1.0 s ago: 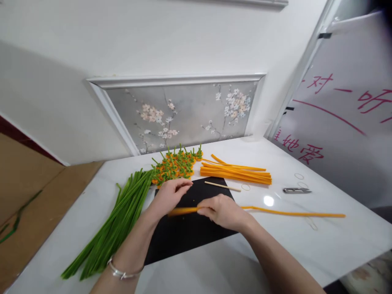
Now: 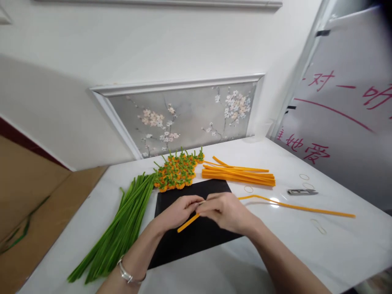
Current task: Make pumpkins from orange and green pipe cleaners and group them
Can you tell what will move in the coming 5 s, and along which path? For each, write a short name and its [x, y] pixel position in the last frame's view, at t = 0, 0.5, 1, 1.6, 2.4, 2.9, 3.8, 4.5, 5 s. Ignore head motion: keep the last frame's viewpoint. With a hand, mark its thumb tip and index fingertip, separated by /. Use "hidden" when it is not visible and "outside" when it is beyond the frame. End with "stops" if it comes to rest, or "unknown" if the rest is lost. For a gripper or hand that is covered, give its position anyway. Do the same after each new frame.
orange pipe cleaner: [256, 196] [252, 195] [248, 198] [241, 203] [245, 207] [254, 206] [243, 203] [203, 224] [207, 227]
thin wooden stick: [219, 207] [213, 229] [210, 221] [198, 212] [207, 220] [218, 227] [211, 223] [203, 212] [202, 211]
left hand: [201, 203]/[207, 206] [196, 225]/[198, 242] [198, 231]/[194, 238] [187, 217]/[192, 218] [194, 226]/[195, 225] [199, 234]/[205, 224] [196, 230]/[199, 226] [189, 223]/[197, 216] [189, 220]/[195, 222]
right hand: [203, 211]/[199, 219] [205, 212]/[200, 219] [204, 214]/[202, 222] [201, 228]/[205, 236] [198, 212]/[198, 213] [206, 223]/[204, 227] [200, 213]/[201, 217] [207, 233]/[207, 236] [192, 211]/[198, 218]

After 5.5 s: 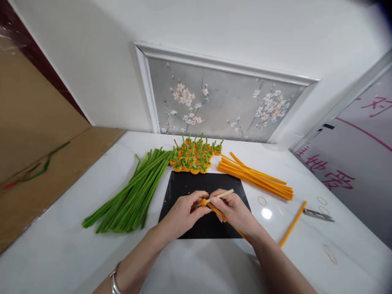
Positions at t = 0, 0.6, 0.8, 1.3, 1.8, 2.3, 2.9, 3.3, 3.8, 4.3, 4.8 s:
orange pipe cleaner: [222, 216] [208, 208] [209, 208] [215, 210] [211, 211] [211, 208] [214, 209] [214, 200] [211, 203] [209, 205] [216, 209]
thin wooden stick: [210, 199] [206, 200] [208, 208] [220, 215] [208, 198] [215, 208] [220, 210] [213, 197] [206, 194] [206, 200] [219, 214]
left hand: [207, 207]/[211, 200] [200, 202]/[207, 200] [204, 208]/[210, 209] [208, 212]/[218, 207] [200, 200]/[206, 198] [206, 208]/[212, 209] [209, 210]/[221, 204] [206, 201]/[214, 199] [202, 197]/[206, 198] [201, 200]/[207, 200] [210, 213]/[215, 215]
right hand: [211, 197]/[211, 204] [214, 209]/[213, 216] [212, 201]/[212, 204] [217, 203]/[218, 210] [215, 219]/[221, 230] [216, 199]/[215, 203] [218, 205]/[223, 215] [217, 196]/[216, 197] [213, 207]/[215, 212] [216, 203]/[211, 207] [216, 197]/[217, 201]

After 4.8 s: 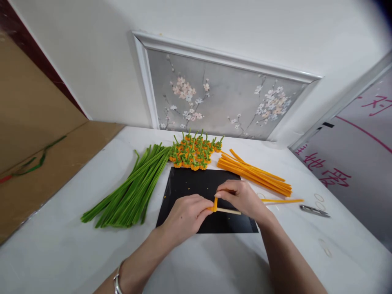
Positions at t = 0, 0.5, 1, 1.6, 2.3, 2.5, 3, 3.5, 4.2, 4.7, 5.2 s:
orange pipe cleaner: [215, 205] [215, 200] [211, 196] [211, 202] [214, 207] [213, 205] [213, 203] [210, 204] [214, 201] [215, 207] [211, 204]
thin wooden stick: [218, 209] [211, 194] [208, 190] [209, 199] [219, 206] [214, 197] [212, 196] [206, 194] [217, 204] [219, 206] [210, 194]
left hand: [210, 208]/[214, 211] [206, 198]/[214, 196] [205, 195]/[209, 203] [203, 200]/[211, 198] [207, 208]/[219, 200] [203, 201]/[214, 195] [208, 199]/[214, 193] [203, 195]/[207, 195] [208, 205]/[212, 204] [212, 207]/[220, 200] [204, 197]/[210, 191]
right hand: [216, 193]/[216, 197] [217, 203]/[216, 202] [215, 199]/[213, 182] [218, 195]/[215, 199] [220, 200]/[224, 211] [219, 205]/[224, 218] [218, 210]/[229, 222] [219, 211]/[222, 223] [220, 190]/[218, 192] [219, 202]/[223, 210] [220, 214]/[226, 226]

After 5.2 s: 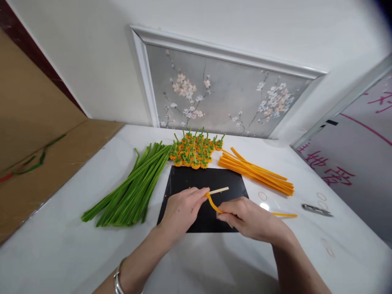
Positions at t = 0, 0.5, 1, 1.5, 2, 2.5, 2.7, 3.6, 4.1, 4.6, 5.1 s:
orange pipe cleaner: [212, 203] [217, 202] [218, 207] [211, 198] [207, 200] [208, 200] [208, 201] [212, 205] [202, 192] [205, 186] [203, 185]
thin wooden stick: [211, 193] [220, 205] [223, 208] [213, 198] [211, 200] [206, 191] [207, 195] [217, 206] [207, 190] [206, 181] [204, 182]
left hand: [204, 197]/[210, 190] [210, 206]/[215, 205] [213, 208]/[222, 200] [207, 200]/[215, 195] [208, 202]/[214, 204] [203, 196]/[207, 192] [204, 198]/[209, 196] [206, 205]/[211, 197] [200, 192]/[206, 188] [203, 182]/[207, 181] [200, 183]/[204, 180]
right hand: [221, 214]/[227, 225] [221, 193]/[221, 197] [219, 198]/[229, 209] [222, 198]/[219, 201] [216, 199]/[212, 200] [217, 207]/[223, 218] [215, 207]/[219, 217] [212, 192]/[216, 198] [211, 193]/[214, 203] [212, 195]/[216, 203] [208, 183]/[209, 184]

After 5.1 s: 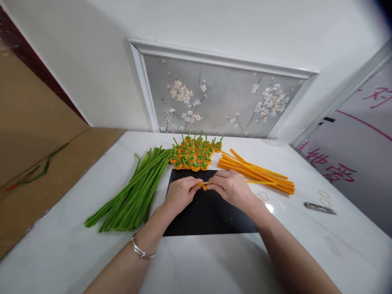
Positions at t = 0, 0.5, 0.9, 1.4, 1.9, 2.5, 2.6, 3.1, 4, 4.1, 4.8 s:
orange pipe cleaner: [204, 187] [209, 186] [206, 185] [206, 184] [209, 190] [207, 191] [210, 191] [210, 192] [211, 187] [213, 188] [214, 193]
thin wooden stick: [205, 184] [212, 189] [211, 185] [210, 181] [211, 189] [209, 191] [214, 191] [215, 191] [215, 185] [216, 185] [214, 193]
left hand: [201, 185]/[205, 183] [205, 189]/[209, 190] [204, 186]/[210, 181] [205, 184]/[210, 180] [210, 193]/[215, 192] [212, 195]/[213, 197] [213, 196]/[213, 196] [213, 195]/[213, 197] [211, 189]/[214, 182] [211, 188]/[214, 184] [210, 194]/[214, 193]
right hand: [208, 184]/[209, 186] [212, 175]/[211, 178] [211, 183]/[212, 188] [209, 188]/[207, 174] [216, 189]/[209, 189] [217, 192]/[209, 194] [217, 192]/[210, 193] [219, 191]/[210, 193] [219, 192]/[216, 197] [218, 193]/[216, 200] [219, 191]/[217, 191]

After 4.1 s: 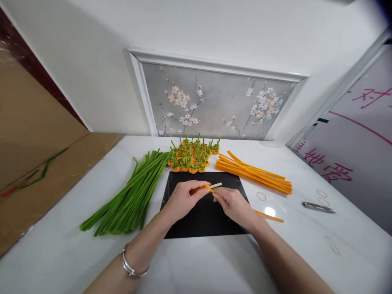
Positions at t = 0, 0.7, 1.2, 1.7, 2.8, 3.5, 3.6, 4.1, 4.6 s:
thin wooden stick: [213, 186] [211, 194] [217, 196] [212, 187] [208, 196] [207, 192] [207, 191] [214, 190] [216, 193]
left hand: [208, 189]/[211, 185] [207, 195]/[211, 195] [210, 196]/[216, 197] [207, 190]/[213, 185] [210, 197]/[215, 195] [208, 192]/[213, 191] [209, 192]/[212, 191] [209, 194]/[215, 190] [211, 195]/[215, 194]
right hand: [215, 194]/[214, 201] [215, 191]/[214, 192] [218, 188]/[221, 197] [216, 200]/[221, 208] [221, 183]/[220, 188] [216, 199]/[226, 210] stops

